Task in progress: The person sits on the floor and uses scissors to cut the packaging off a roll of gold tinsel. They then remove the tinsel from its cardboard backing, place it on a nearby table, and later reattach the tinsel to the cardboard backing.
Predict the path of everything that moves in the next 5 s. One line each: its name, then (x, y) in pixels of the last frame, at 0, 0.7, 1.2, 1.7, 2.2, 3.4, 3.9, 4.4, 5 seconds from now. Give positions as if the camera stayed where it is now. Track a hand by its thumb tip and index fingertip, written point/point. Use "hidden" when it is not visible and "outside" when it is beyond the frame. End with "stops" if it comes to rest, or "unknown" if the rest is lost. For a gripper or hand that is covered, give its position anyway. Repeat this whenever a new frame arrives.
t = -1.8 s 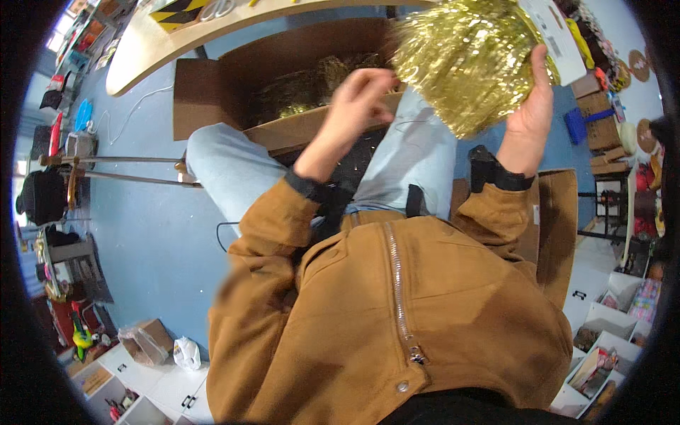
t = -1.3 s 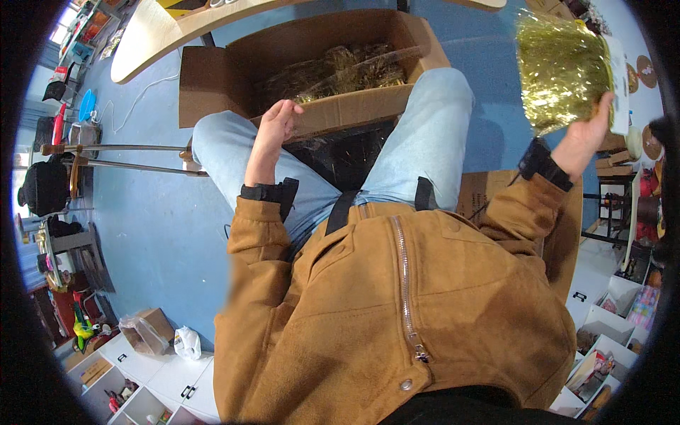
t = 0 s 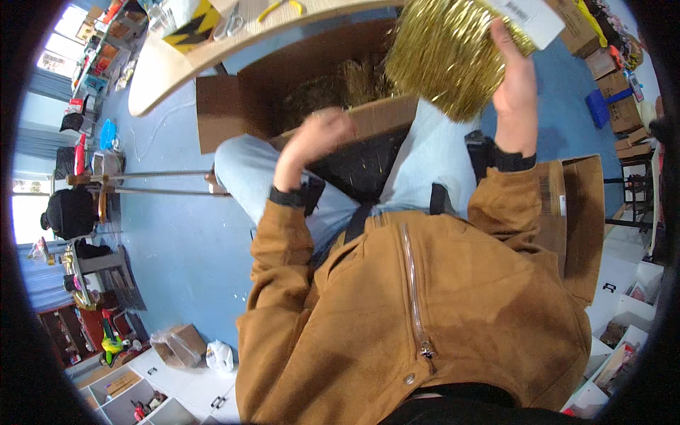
gold tinsel pack with white header card: (462, 48) (392, 79) (412, 11) outside outside outside stops
left hand: (347, 124)/(350, 129) (365, 76)/(339, 51) (390, 40)/(393, 31) outside outside (340, 20)/(343, 15) (312, 95)/(313, 95) (360, 105)/(360, 108) (351, 113)/(349, 114)
right hand: (493, 24)/(496, 13) (407, 93)/(403, 70) (433, 36)/(425, 25) (470, 58)/(464, 54) (474, 74)/(467, 71) (437, 52)/(428, 49) (368, 82)/(371, 84) (389, 86)/(389, 87) (383, 89)/(382, 90)

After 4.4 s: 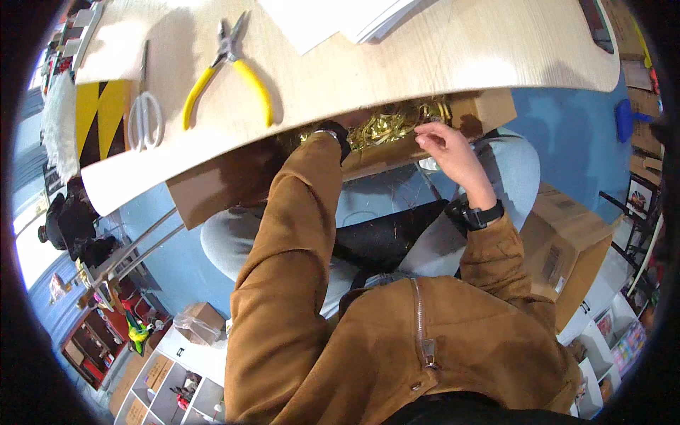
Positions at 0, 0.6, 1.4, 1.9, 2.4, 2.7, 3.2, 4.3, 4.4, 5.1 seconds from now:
long gold tinsel fringe garland: hidden (371, 122) (359, 116) (344, 303) (336, 300) (345, 310) (357, 286) (272, 278) (272, 270) (371, 253)
left hand: (371, 116)/(370, 115) (359, 122)/(356, 118) (336, 136)/(339, 123) (307, 365)/(308, 359) outside (294, 419)/(303, 422) (272, 335)/(270, 324) (124, 266)/(124, 256) (113, 253)/(113, 243) (352, 237)/(351, 223)
right hand: (420, 138)/(419, 132) (412, 147)/(410, 140) (424, 138)/(422, 132) (387, 159)/(373, 167) (361, 159)/(357, 161) (368, 173)/(365, 165) (376, 206)/(376, 177) (466, 221)/(469, 216) (487, 211)/(490, 209) (411, 242)/(420, 231)

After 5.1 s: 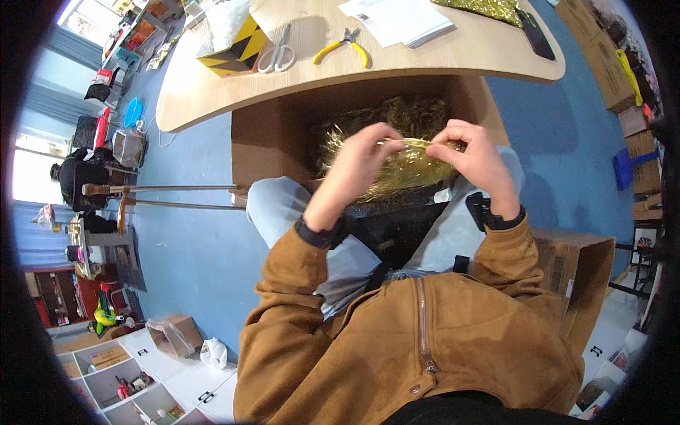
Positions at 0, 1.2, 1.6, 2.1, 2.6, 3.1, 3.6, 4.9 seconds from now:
long gold tinsel fringe garland: (406, 165) (405, 166) (398, 146) (416, 160) (388, 160) (448, 156) (443, 156) (415, 135)
left hand: (395, 146)/(395, 140) (349, 136)/(348, 138) (261, 128)/(265, 130) (372, 143)/(374, 142) (274, 145)/(280, 149) (409, 157)/(416, 138) (407, 153)/(410, 146) (315, 142)/(311, 144)
right hand: (433, 150)/(438, 149) (465, 122)/(467, 143) (523, 120)/(526, 130) (452, 142)/(455, 141) (503, 141)/(505, 140) (471, 154)/(476, 149) (474, 169)/(472, 123) (528, 130)/(523, 146)

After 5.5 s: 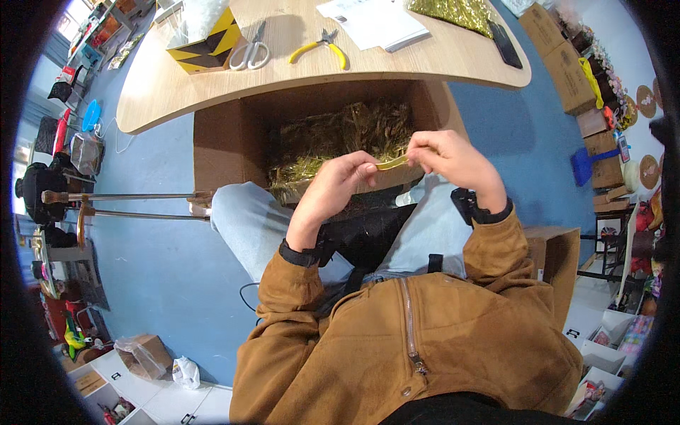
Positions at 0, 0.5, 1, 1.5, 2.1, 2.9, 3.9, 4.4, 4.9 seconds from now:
long gold tinsel fringe garland: (391, 164) (361, 141) (355, 140) (378, 90) (379, 86) (393, 99) (397, 94) (404, 97) (434, 116)
white cardboard backing card: (377, 21) (370, 16) (391, 26) (395, 65) (409, 73) (421, 82) (422, 78) (426, 76) (433, 100)
left hand: (377, 167)/(381, 169) (357, 156)/(363, 152) (351, 153)/(356, 145) (376, 102)/(380, 100) (379, 96)/(378, 102) (392, 106)/(388, 106) (395, 105)/(392, 106) (401, 109)/(400, 109) (427, 144)/(424, 131)
right hand: (410, 153)/(413, 161) (379, 47)/(394, 26) (396, 61)/(402, 58) (423, 106)/(423, 96) (431, 120)/(429, 110) (404, 116)/(399, 95) (411, 114)/(406, 82) (412, 108)/(411, 82) (431, 131)/(439, 104)

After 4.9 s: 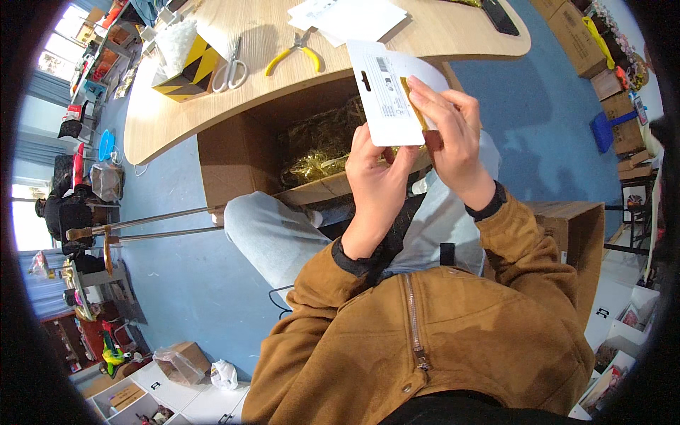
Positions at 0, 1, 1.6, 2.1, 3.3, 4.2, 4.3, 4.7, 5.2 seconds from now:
long gold tinsel fringe garland: (414, 106) (406, 146) (447, 175) (463, 204) (446, 161) (411, 105) (410, 106) (405, 96) (405, 108)
white cardboard backing card: (397, 93) (416, 162) (465, 182) (481, 203) (465, 166) (409, 101) stops
left hand: (412, 137)/(405, 124) (356, 159)/(351, 159) (414, 167)/(415, 164) (431, 173)/(425, 166) (418, 150)/(417, 146) (391, 128)/(387, 126) (392, 128)/(388, 126) (391, 127)/(391, 126) (401, 140)/(405, 147)
right hand: (416, 122)/(415, 93) (448, 152)/(431, 134) (453, 166)/(433, 162) (474, 170)/(457, 198) (463, 154)/(419, 163) (406, 152)/(404, 128) (409, 149)/(407, 125) (409, 134)/(398, 113) (414, 133)/(404, 109)

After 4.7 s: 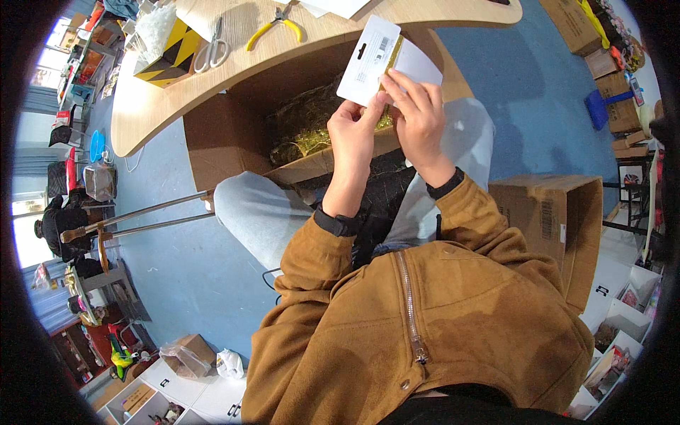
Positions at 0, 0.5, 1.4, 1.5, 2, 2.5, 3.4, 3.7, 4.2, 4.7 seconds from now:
long gold tinsel fringe garland: (392, 62) (393, 74) (394, 108) (398, 103) (397, 106) (384, 108) (391, 134) (402, 138) (403, 142) (399, 145)
white cardboard backing card: (388, 64) (392, 64) (376, 79) (393, 99) (408, 112) (394, 107) (423, 99) (425, 105) (426, 109) (409, 107)
left hand: (379, 94)/(379, 94) (390, 107)/(395, 114) (386, 118)/(386, 114) (373, 121)/(369, 115) (354, 126)/(345, 119) (365, 126)/(363, 130) (363, 135)/(356, 129) (368, 129)/(360, 125) (375, 135)/(372, 130) (375, 134)/(367, 138)
right hand: (398, 101)/(385, 79) (403, 100)/(391, 75) (414, 107)/(406, 86) (425, 100)/(417, 89) (450, 92)/(436, 88) (436, 88)/(433, 78) (461, 94)/(457, 85) (469, 96)/(461, 84) (471, 95)/(461, 84) (447, 81)/(441, 71)

